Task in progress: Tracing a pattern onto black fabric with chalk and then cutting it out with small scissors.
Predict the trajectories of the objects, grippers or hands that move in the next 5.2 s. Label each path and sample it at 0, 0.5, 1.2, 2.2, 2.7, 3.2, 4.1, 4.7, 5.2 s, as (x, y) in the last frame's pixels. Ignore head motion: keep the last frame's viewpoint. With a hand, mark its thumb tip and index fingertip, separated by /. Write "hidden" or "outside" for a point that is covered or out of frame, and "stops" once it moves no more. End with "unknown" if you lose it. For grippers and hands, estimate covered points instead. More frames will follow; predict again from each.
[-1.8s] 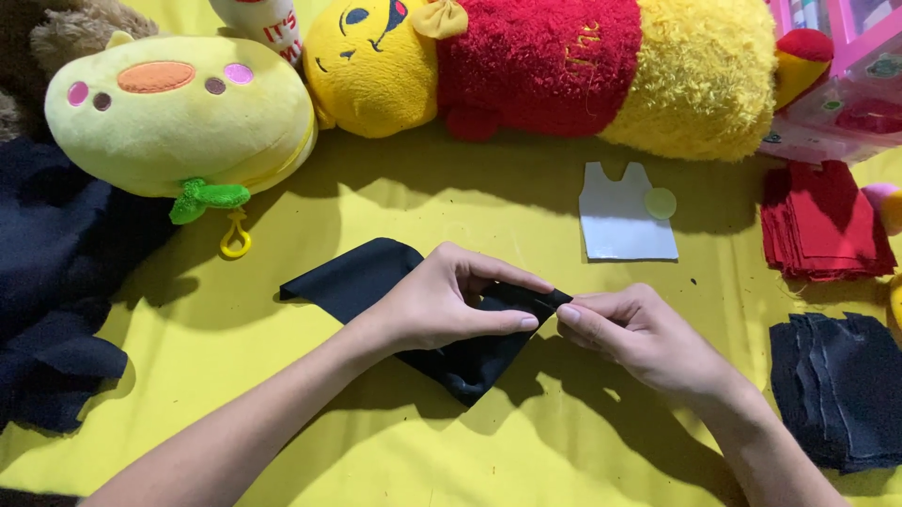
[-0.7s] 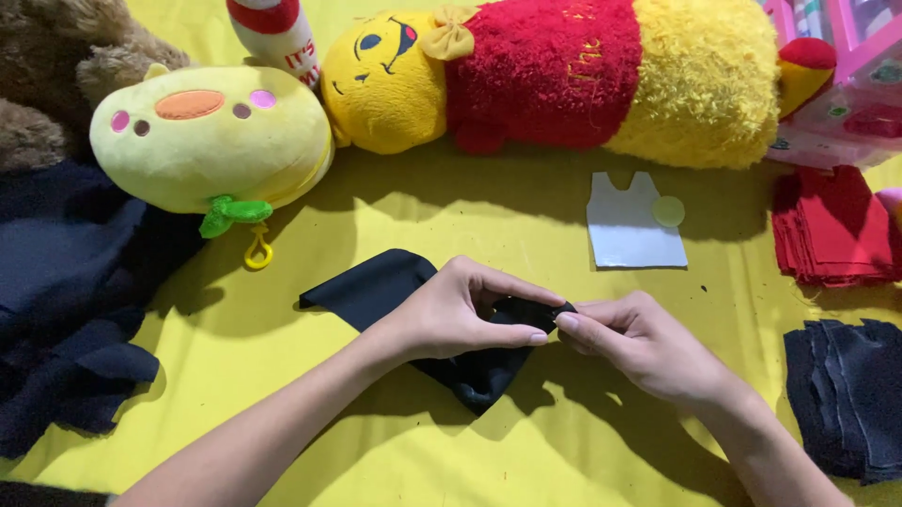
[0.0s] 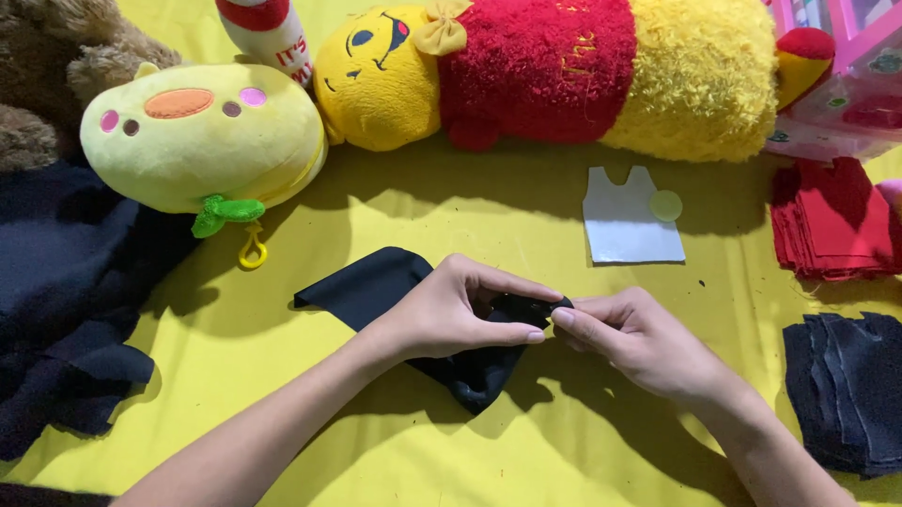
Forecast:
black fabric piece: (451, 363) (450, 363) (449, 355) (456, 354) (456, 344) (459, 325) (453, 352) (450, 348) (445, 356)
small red-handled thread snips: (554, 307) (553, 307) (588, 294) (606, 299) (613, 289) (635, 268) (594, 300) (600, 300) (560, 311)
left hand: (531, 338)/(551, 293) (537, 336)/(558, 291) (513, 299)/(542, 224) (515, 284)/(537, 255) (514, 272)/(528, 221) (494, 258)/(489, 190) (526, 302)/(547, 284) (522, 306)/(537, 270) (525, 322)/(544, 290)
right hand: (563, 318)/(557, 356) (564, 318)/(558, 355) (556, 311)/(543, 292) (572, 317)/(576, 312) (572, 303)/(573, 295) (594, 289)/(600, 283) (562, 315)/(560, 305) (584, 314)/(603, 344) (576, 317)/(594, 359)

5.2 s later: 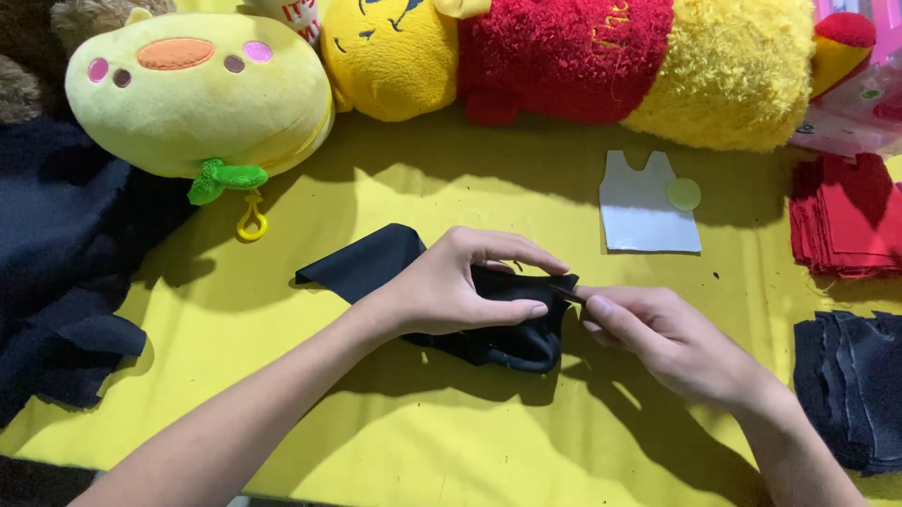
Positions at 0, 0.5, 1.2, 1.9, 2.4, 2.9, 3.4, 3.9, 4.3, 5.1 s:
black fabric piece: (458, 338) (457, 338) (458, 341) (458, 342) (457, 343) (458, 339) (471, 281) (470, 269) (461, 270) (455, 269)
small red-handled thread snips: (575, 297) (571, 301) (579, 304) (577, 307) (577, 307) (576, 303) (626, 171) (621, 181) (623, 162) (594, 192)
left hand: (544, 307)/(565, 274) (546, 314)/(566, 288) (544, 327)/(573, 286) (545, 330)/(576, 291) (545, 330)/(576, 293) (547, 309)/(566, 287) (571, 173)/(580, 152) (568, 197)/(589, 177) (567, 196)/(578, 163) (556, 195)/(569, 154)
right hand: (593, 303)/(608, 348) (585, 312)/(611, 349) (589, 309)/(627, 352) (587, 310)/(627, 352) (586, 315)/(631, 348) (592, 313)/(554, 321) (584, 166)/(588, 158) (591, 179)/(590, 176) (626, 166)/(596, 173) (612, 175)/(600, 229)

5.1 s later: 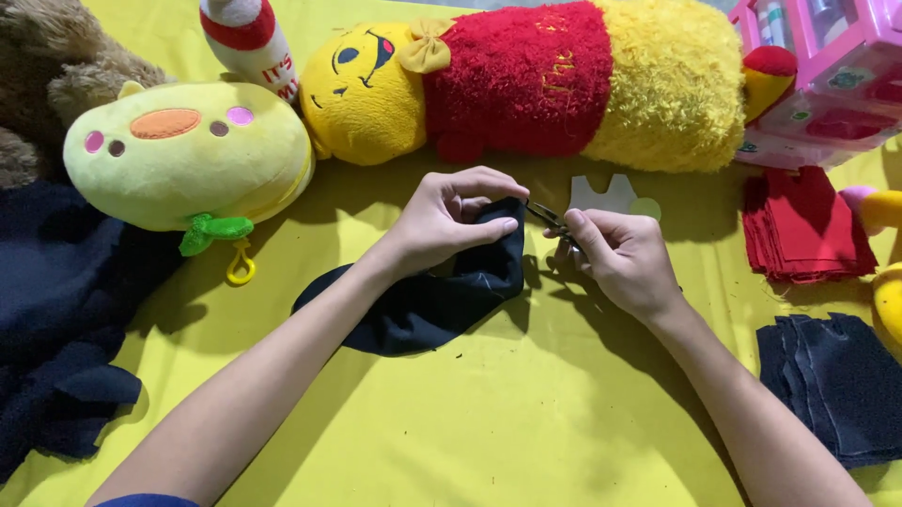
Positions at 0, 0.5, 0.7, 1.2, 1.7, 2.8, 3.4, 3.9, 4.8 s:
small red-handled thread snips: (552, 221) (542, 237) (541, 237) (545, 245) (545, 248) (543, 244) stops
left hand: (517, 227)/(526, 189) (523, 259)/(544, 221) (522, 260)/(545, 219) (522, 265)/(546, 224) stops
right hand: (567, 205)/(561, 254) (561, 231)/(563, 274) (557, 240)/(565, 281) (556, 249)/(559, 284) (555, 254)/(544, 275) (556, 252)/(545, 274) (555, 250)/(550, 279) (552, 251)/(538, 272) (549, 249)/(553, 283)

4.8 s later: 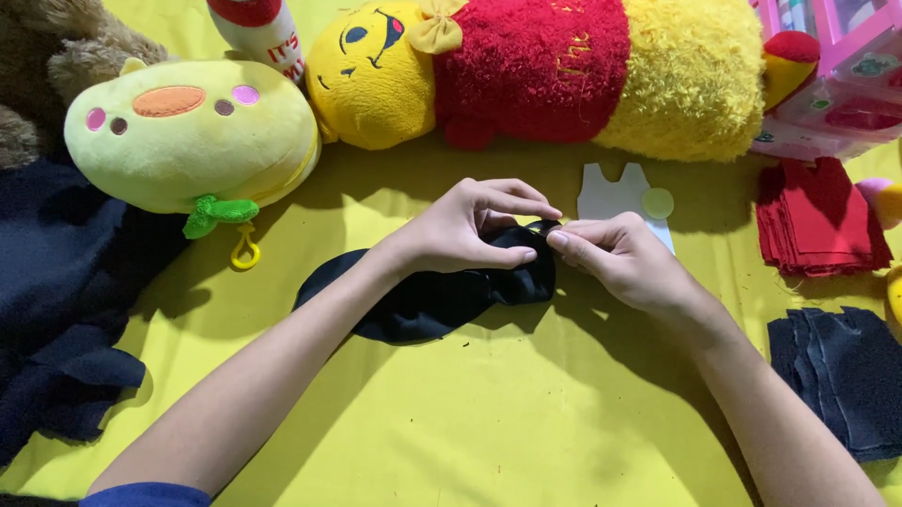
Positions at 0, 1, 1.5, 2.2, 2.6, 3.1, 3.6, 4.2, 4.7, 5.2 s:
black fabric piece: (428, 294) (432, 290) (440, 293) (434, 305) (442, 303) stops
small red-handled thread snips: (547, 232) (593, 219) (623, 223) (608, 252) (603, 257) (582, 259) (568, 267) (553, 253) (565, 254) (564, 252)
left hand: (533, 257)/(560, 212) (536, 250)/(548, 158) (526, 241)/(525, 175) (519, 254)/(531, 230) (525, 256)/(532, 217) (516, 234)/(524, 201) (515, 238)/(521, 215) (511, 239)/(524, 220) (499, 242)/(521, 234) (491, 239)/(510, 237)
right hand: (559, 239)/(561, 273) (558, 240)/(558, 231) (586, 227)/(584, 225) (573, 246)/(574, 242) (566, 253)/(565, 250) (555, 267)/(545, 265) (548, 265)/(538, 247) (557, 252)/(539, 245) stops

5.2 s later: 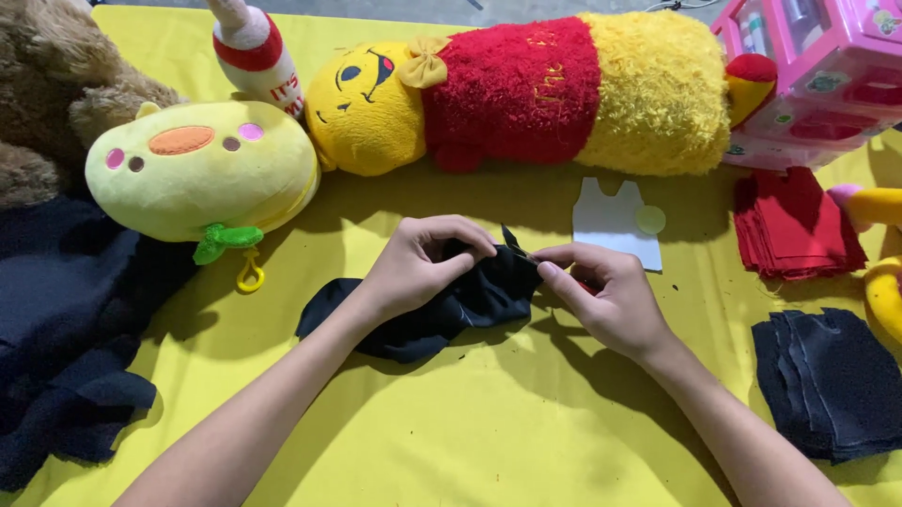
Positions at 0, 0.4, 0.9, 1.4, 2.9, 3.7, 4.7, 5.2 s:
black fabric piece: (437, 314) (435, 314) (433, 316) (433, 320) (441, 326) (455, 336) (456, 330) (468, 318)
small red-handled thread snips: (550, 265) (551, 266) (545, 277) (536, 282) hidden (572, 267) (561, 274) (541, 265)
left hand: (480, 255)/(497, 252) (492, 260)/(499, 220) (492, 271)/(500, 219) (493, 277)/(502, 207) (492, 265)/(513, 260) (511, 289)/(530, 285) (507, 270)/(514, 247) (505, 259)/(509, 234)
right hand: (545, 266)/(529, 260) (543, 267)/(525, 256) (534, 281)/(520, 263) (531, 286)/(516, 264) (574, 257)/(541, 249) (544, 280)/(543, 277) (537, 283)/(529, 269) (550, 263)/(525, 254)

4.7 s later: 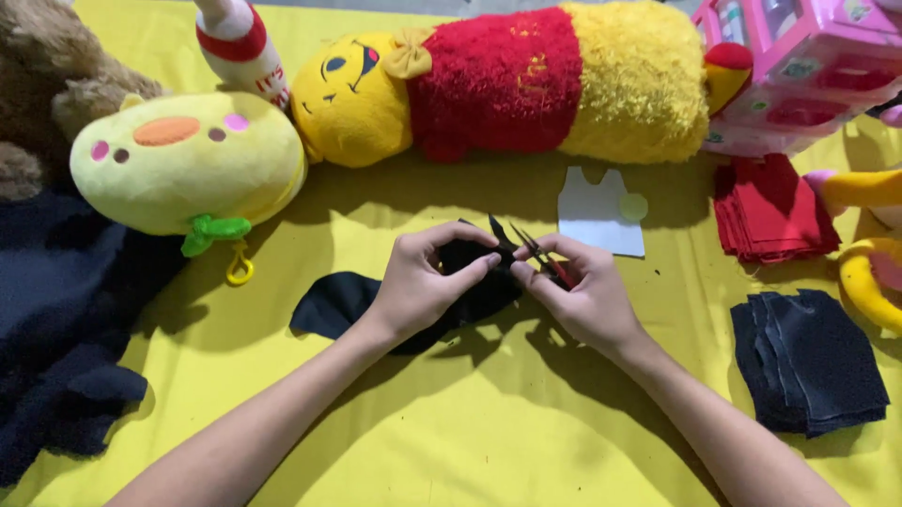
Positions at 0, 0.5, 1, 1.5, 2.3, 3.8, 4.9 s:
small red-handled thread snips: (545, 261) (526, 252) (527, 249) (523, 252) (519, 258) stops
left hand: (493, 258)/(498, 235) (490, 247)/(493, 222) (488, 246)/(486, 217) (492, 254)/(492, 226) (497, 262)/(499, 232) stops
right hand: (522, 270)/(514, 256) (534, 249)/(510, 242) (546, 258)/(523, 255) (538, 257)/(519, 278) (531, 266)/(507, 249) (529, 267)/(506, 249) (524, 265)/(502, 249)

